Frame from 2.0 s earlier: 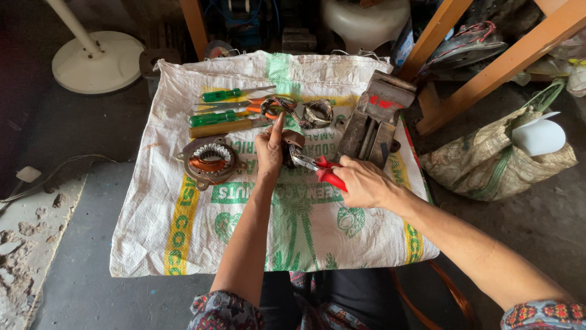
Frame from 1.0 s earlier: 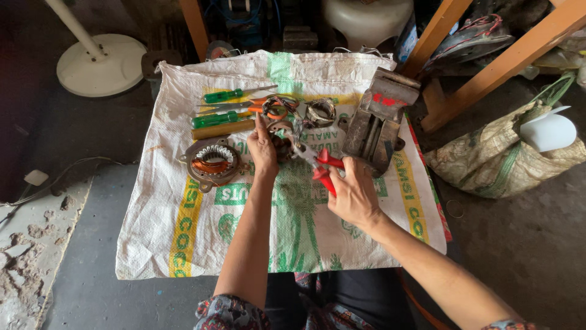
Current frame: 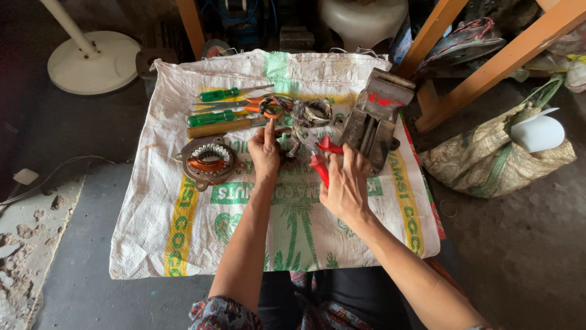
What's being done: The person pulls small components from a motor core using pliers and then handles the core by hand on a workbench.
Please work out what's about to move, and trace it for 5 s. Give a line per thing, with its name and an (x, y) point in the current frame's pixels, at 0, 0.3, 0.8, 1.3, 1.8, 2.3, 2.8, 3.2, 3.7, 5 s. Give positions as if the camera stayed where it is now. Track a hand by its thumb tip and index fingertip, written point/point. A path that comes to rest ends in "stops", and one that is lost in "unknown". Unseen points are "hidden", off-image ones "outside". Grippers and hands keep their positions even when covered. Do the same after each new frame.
red-handled pliers: (320, 154) (318, 168) (314, 174) (310, 171) (310, 175) (317, 173) (318, 157) (319, 145) (305, 123) (322, 186)
strand of old winding wire: (298, 122) (298, 122) (298, 122) (298, 122) (300, 126) (306, 123) (314, 97) (313, 95) (297, 100) (302, 102)
left hand: (269, 122)/(273, 139) (268, 124)/(276, 132) (266, 124)/(275, 135) (267, 124)/(275, 134) (270, 123)/(274, 139) (265, 125)/(272, 139) (263, 128)/(272, 140) (256, 129)/(273, 141) (254, 130)/(275, 140) (267, 129)/(280, 131)
right hand: (326, 185)/(334, 158) (326, 200)/(334, 175) (323, 208)/(329, 182) (323, 202)/(329, 173) (325, 208)/(321, 191) (330, 201)/(330, 198) (328, 187)/(326, 188) (327, 171)/(317, 162) (306, 135)/(310, 131) (294, 147)/(299, 128)

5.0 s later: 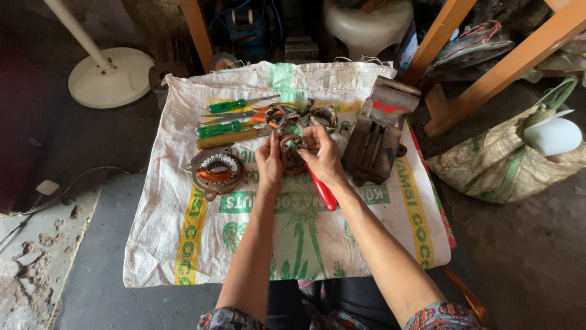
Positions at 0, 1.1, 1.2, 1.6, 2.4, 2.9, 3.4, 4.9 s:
bare rusty motor core: (292, 153) (307, 152) (307, 152) (305, 153) (324, 158) (303, 155) (299, 160) (297, 157)
green-backed sandpaper piece: hidden hidden hidden hidden (308, 149) (327, 129) (307, 146) (301, 137)
left hand: (273, 134)/(286, 137) (246, 133)/(233, 143) (240, 136)/(221, 132) (246, 135)/(235, 131) (307, 139)/(302, 141) (317, 171)/(302, 162) (310, 157)/(306, 150) (309, 161)/(308, 159)
right hand: (300, 152)/(305, 133) (317, 155)/(317, 131) (315, 154)/(318, 131) (308, 156)/(311, 129) (313, 153)/(317, 142) (332, 131)/(331, 129) (302, 153)/(302, 141) (297, 137)/(298, 135)

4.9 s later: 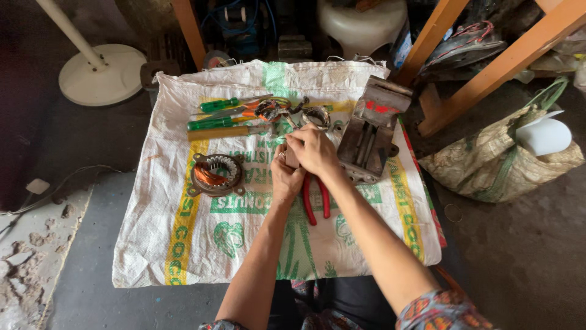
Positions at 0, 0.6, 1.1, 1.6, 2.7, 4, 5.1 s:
green-backed sandpaper piece: (295, 138) (297, 150) (298, 162) (302, 149) (301, 137) (301, 142) (305, 150)
left hand: (303, 162)/(301, 160) (306, 161)/(301, 155) (295, 155)/(295, 149) (300, 154)/(304, 161) (311, 169)/(300, 155) (299, 168)/(295, 153) (297, 166)/(291, 156)
right hand: (290, 138)/(292, 136) (291, 139)/(293, 138) (290, 173)/(291, 159) (295, 160)/(295, 148) (295, 136)/(293, 137) (296, 146)/(298, 140) (296, 158)/(300, 153)

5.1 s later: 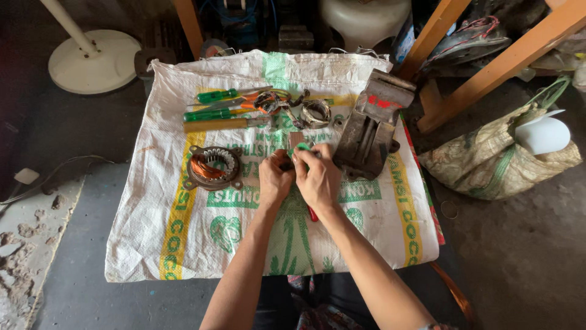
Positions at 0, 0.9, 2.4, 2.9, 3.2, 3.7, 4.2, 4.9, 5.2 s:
bare rusty motor core: (291, 153) (293, 153) (306, 151) (297, 145) (302, 146) (291, 158) (295, 152) (294, 162) (292, 159)
green-backed sandpaper piece: (304, 148) (307, 149) (327, 148) (324, 147) (324, 145) (307, 142) (294, 153) (299, 149) hidden
left hand: (296, 164)/(290, 154) (298, 164)/(294, 160) (303, 149)/(305, 153) (302, 134)/(296, 136) (307, 153)/(304, 139) (302, 161)/(303, 157) (299, 160)/(299, 157) (303, 160)/(303, 161) (303, 166)/(304, 155)
right hand: (296, 156)/(299, 151) (298, 152)/(302, 149) (334, 147)/(328, 147) (333, 147)/(328, 147) (332, 145)/(328, 143) (294, 148)/(298, 141) (294, 163)/(297, 148) (300, 154)/(301, 139) (297, 139)/(297, 130)

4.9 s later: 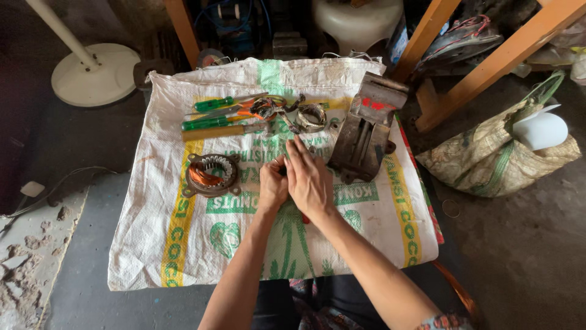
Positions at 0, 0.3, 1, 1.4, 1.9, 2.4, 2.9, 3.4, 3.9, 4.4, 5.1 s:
bare rusty motor core: (286, 166) (284, 163) (283, 166) (282, 163) (280, 166) (283, 167) (288, 160) (294, 156) (292, 143) (287, 152) (286, 155)
green-backed sandpaper piece: (289, 154) hidden hidden hidden hidden hidden (290, 140) (315, 135) (317, 127) (296, 151) (295, 133)
left hand: (295, 164)/(295, 165) (295, 170)/(296, 159) (294, 166)/(294, 166) (294, 163)/(292, 161) (294, 167)/(296, 159) (296, 169)/(297, 165) (300, 171)/(294, 164) (305, 171)/(299, 160) (300, 160)/(290, 133) (296, 163)/(290, 147) (298, 169)/(289, 143)
right hand: (290, 159)/(291, 144) (287, 143)/(288, 135) (289, 164)/(292, 144) (284, 142)/(287, 130) (285, 149)/(286, 140) (287, 161)/(289, 140) (290, 137)/(286, 138) (325, 144)/(312, 141) (322, 133)/(310, 128) (292, 161)/(292, 149) (292, 143)/(290, 134)

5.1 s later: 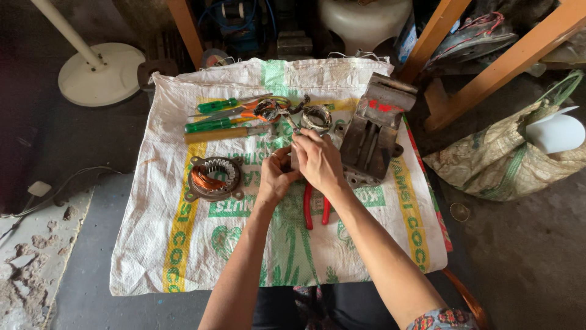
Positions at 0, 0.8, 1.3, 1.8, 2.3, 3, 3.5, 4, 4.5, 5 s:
bare rusty motor core: (291, 159) (297, 155) (300, 158) (297, 150) (301, 150) (295, 150) (302, 146) stops
green-backed sandpaper piece: (300, 136) (323, 134) (326, 136) (322, 142) (320, 150) (307, 162) (310, 156) hidden hidden hidden
left hand: (304, 173)/(295, 146) (309, 161)/(297, 153) (295, 167)/(300, 157) (285, 146)/(290, 142) (291, 145)/(289, 138) (291, 162)/(275, 141) (304, 156)/(291, 140) stops
right hand: (298, 146)/(296, 137) (328, 142)/(319, 138) (329, 139)/(325, 132) (335, 141)/(323, 141) (315, 160)/(319, 151) (313, 175)/(311, 155) (314, 171)/(309, 164) (308, 169)/(310, 168) (310, 164)/(306, 159) (311, 166)/(310, 164)

